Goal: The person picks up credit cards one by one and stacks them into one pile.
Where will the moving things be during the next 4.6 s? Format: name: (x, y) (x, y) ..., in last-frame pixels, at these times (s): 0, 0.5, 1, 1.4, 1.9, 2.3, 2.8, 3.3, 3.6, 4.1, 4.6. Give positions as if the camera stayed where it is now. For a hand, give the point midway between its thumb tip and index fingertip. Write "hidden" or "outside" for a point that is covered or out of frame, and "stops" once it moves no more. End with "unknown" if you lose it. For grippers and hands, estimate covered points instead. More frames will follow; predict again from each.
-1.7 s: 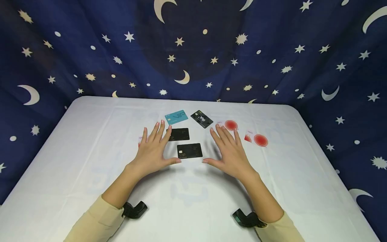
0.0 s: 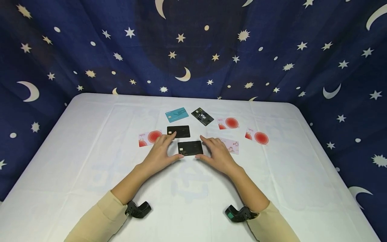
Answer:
black VIP card: (190, 148) (190, 148) (190, 148) (189, 149) (189, 148) (189, 148) (189, 148) (190, 152) (192, 155) (195, 160) (199, 163)
left hand: (185, 144) (186, 147) (186, 148) (186, 149) (186, 149) (186, 148) (186, 148) (187, 152) (188, 157) (192, 163) (196, 164)
right hand: (204, 147) (204, 147) (204, 148) (203, 148) (205, 148) (205, 148) (203, 149) (204, 152) (206, 157) (210, 163) (214, 166)

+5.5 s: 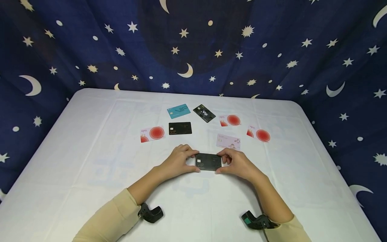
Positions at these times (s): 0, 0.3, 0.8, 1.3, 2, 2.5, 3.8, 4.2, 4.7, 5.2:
left hand: (206, 162) (206, 163) (205, 163) (206, 158) (214, 146) (222, 143) (227, 138) stops
right hand: (223, 166) (223, 166) (223, 167) (226, 160) (233, 149) (240, 144) stops

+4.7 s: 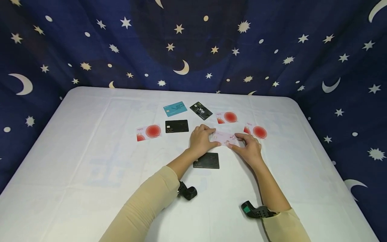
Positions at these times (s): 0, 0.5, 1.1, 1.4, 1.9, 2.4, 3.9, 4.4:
pale pink floral card: (225, 138) (224, 139) (222, 139) (220, 140) (218, 142) (214, 145) (208, 158) (207, 160)
left hand: (224, 136) (224, 136) (220, 137) (219, 139) (216, 141) (213, 145) (204, 160) (203, 161)
right hand: (240, 140) (239, 141) (236, 141) (235, 143) (232, 145) (229, 148) (222, 163) (222, 164)

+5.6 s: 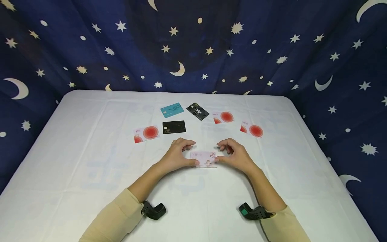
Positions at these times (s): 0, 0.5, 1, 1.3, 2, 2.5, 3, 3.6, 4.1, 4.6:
left hand: (203, 153) (212, 144) (223, 136) (232, 133) (246, 133) (247, 131) (250, 134) (246, 135) (243, 134) (243, 132)
right hand: (223, 153) (228, 144) (243, 134) (251, 131) (267, 131) (269, 133) (267, 134) (264, 135) (263, 137) (262, 137)

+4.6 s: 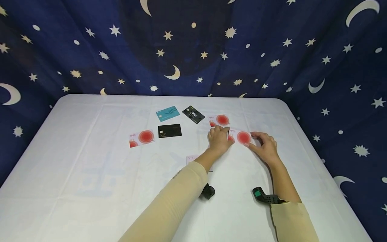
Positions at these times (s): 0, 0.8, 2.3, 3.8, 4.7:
white card with red circle: (240, 136) (237, 138) (216, 138) (204, 150) (200, 161)
left hand: (238, 134) (236, 136) (217, 137) (202, 151) (199, 163)
right hand: (257, 139) (251, 139) (231, 140) (219, 153) (215, 164)

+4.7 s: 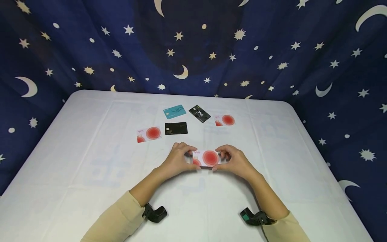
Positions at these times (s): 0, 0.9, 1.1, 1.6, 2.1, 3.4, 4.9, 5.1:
left hand: (204, 160) (203, 162) (203, 162) (203, 161) (202, 160) (188, 139) (153, 126) (149, 126)
right hand: (221, 162) (219, 165) (219, 165) (220, 164) (219, 162) (211, 142) (182, 129) (178, 129)

